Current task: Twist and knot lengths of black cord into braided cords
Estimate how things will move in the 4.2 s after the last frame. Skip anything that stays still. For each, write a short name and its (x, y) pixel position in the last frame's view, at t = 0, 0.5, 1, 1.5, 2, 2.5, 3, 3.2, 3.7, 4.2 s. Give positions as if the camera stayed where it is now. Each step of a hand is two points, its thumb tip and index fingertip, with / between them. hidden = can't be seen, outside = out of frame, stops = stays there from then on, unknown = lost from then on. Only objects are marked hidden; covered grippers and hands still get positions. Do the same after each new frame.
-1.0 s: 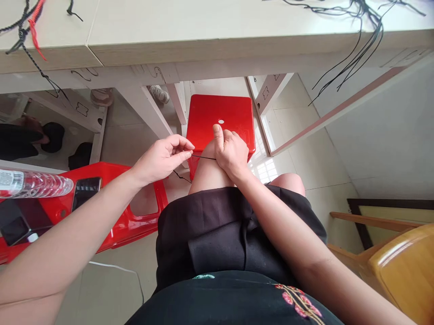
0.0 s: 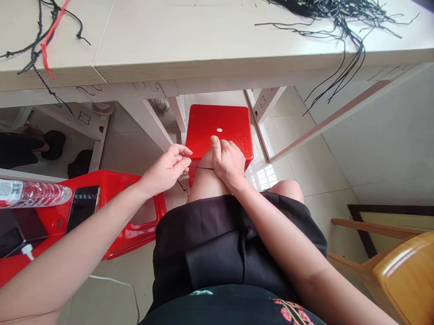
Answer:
twisted black cord: (199, 167) (199, 167) (206, 168) (217, 171) (215, 191) (214, 201) (209, 206) (210, 202) (209, 190) (210, 193)
left hand: (191, 160)/(190, 156) (194, 159)/(194, 158) (212, 172)/(213, 172) (213, 171)/(212, 176) (212, 191)/(208, 196) (208, 201)/(206, 207) (206, 210)/(202, 215) (205, 208)/(202, 211) (206, 196)/(203, 198) (209, 194)/(205, 198)
right hand: (212, 137)/(216, 155) (213, 138)/(216, 155) (213, 138)/(213, 154) (227, 147)/(217, 149) (234, 211)/(232, 209) (221, 207)/(220, 208) (233, 197)/(231, 196) (234, 189)/(233, 188) (249, 179)/(247, 179) (222, 206)/(221, 206)

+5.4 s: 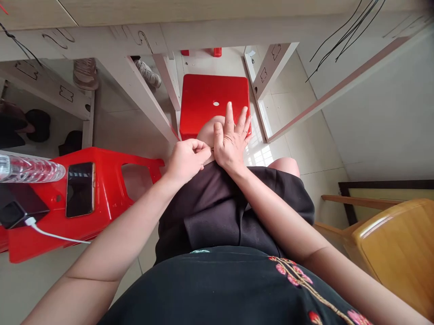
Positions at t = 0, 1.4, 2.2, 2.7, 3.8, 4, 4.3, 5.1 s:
twisted black cord: (212, 150) (205, 147) (214, 135) (213, 132) (207, 125) (206, 125) (205, 125) (195, 127)
left hand: (209, 151)/(208, 153) (198, 152)/(198, 155) (212, 136)/(209, 140) (210, 132)/(207, 135) (200, 131)/(202, 129) (201, 131)/(201, 130) (202, 128)/(200, 130) (188, 125)/(190, 121)
right hand: (217, 124)/(227, 105) (225, 196)/(225, 203) (205, 147)/(224, 124) (204, 135)/(223, 113) (196, 122)/(212, 102) (195, 122)/(212, 102) (195, 122)/(211, 103) (191, 125)/(210, 103)

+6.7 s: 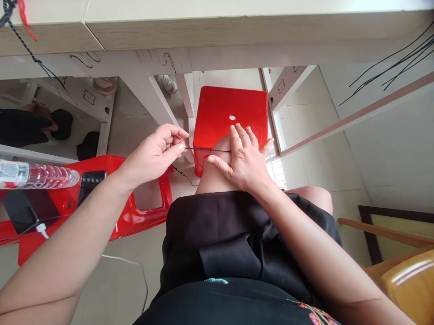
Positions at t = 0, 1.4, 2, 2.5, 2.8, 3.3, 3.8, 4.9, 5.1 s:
twisted black cord: (197, 149) (196, 151) (195, 150) (195, 148) (207, 153) (227, 151) (231, 153) (221, 196) (221, 195)
left hand: (182, 146)/(188, 139) (182, 150)/(189, 145) (185, 149)/(185, 151) (183, 148)/(186, 151) (201, 154)/(203, 143) (223, 153)/(224, 159) (223, 155)/(223, 161) (216, 202)/(214, 206) (215, 200)/(213, 204)

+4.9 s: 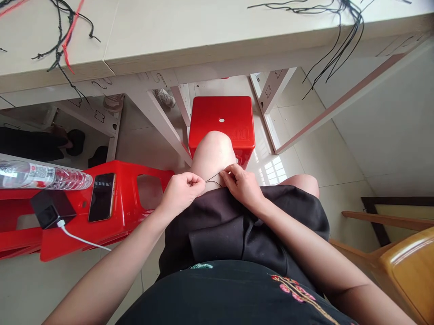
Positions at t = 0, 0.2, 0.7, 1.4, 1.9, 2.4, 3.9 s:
twisted black cord: (208, 181) (208, 180) (207, 180) (207, 179) (207, 178) (211, 162) (214, 148)
left hand: (204, 185)/(202, 189) (203, 184)/(202, 187) (204, 182)/(202, 184) (204, 181)/(202, 183) (205, 181)/(202, 183) (206, 163)/(207, 165) (209, 150)/(205, 151)
right hand: (222, 174)/(223, 175) (223, 177)/(227, 176) (225, 195)/(223, 197) (212, 192)/(213, 181) (198, 199)/(209, 172) (199, 170)/(217, 145) (219, 123)/(227, 106)

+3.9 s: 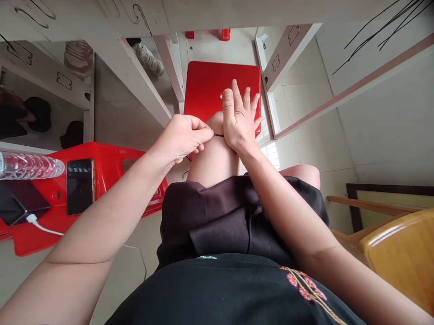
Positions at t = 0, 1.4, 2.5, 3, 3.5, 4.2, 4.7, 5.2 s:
twisted black cord: (217, 135) (209, 134) (201, 135) (196, 138) (182, 145) (176, 144) stops
left hand: (211, 136)/(207, 138) (205, 136)/(210, 134) (196, 134)/(199, 128) (188, 138)/(191, 132) (170, 152)/(174, 144) (161, 148)/(166, 143) (154, 143)/(158, 134) (152, 136)/(159, 129)
right hand: (225, 100)/(235, 78) (221, 100)/(229, 86) (219, 97)/(226, 86) (216, 95)/(224, 89) (214, 98)/(221, 91) (215, 102)/(221, 94) stops

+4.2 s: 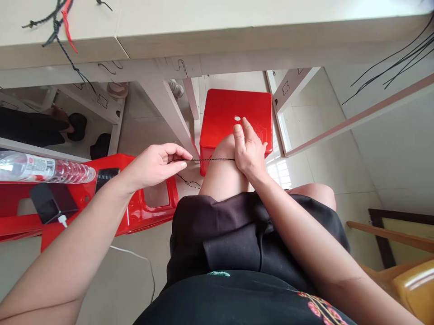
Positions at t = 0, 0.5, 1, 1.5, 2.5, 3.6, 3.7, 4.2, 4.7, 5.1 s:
twisted black cord: (199, 160) (197, 158) (197, 159) (197, 157) (195, 156) (232, 160) (233, 160) (232, 168) (232, 183) (230, 182)
left hand: (187, 163)/(191, 159) (182, 158)/(185, 151) (181, 152)/(187, 146) (181, 156)/(187, 150) (180, 156)/(185, 149) (229, 160)/(230, 168) (230, 161)/(230, 168) (230, 167)/(223, 173) (232, 181)/(225, 188) (231, 180)/(225, 188)
right hand: (236, 126)/(240, 118) (237, 126)/(240, 118) (237, 127)/(239, 118) (237, 127)/(239, 118) (236, 126)/(239, 119) (243, 127)/(239, 119) (244, 126)/(238, 118) (246, 202)/(247, 205) (236, 182)/(236, 184) (233, 183)/(232, 186)

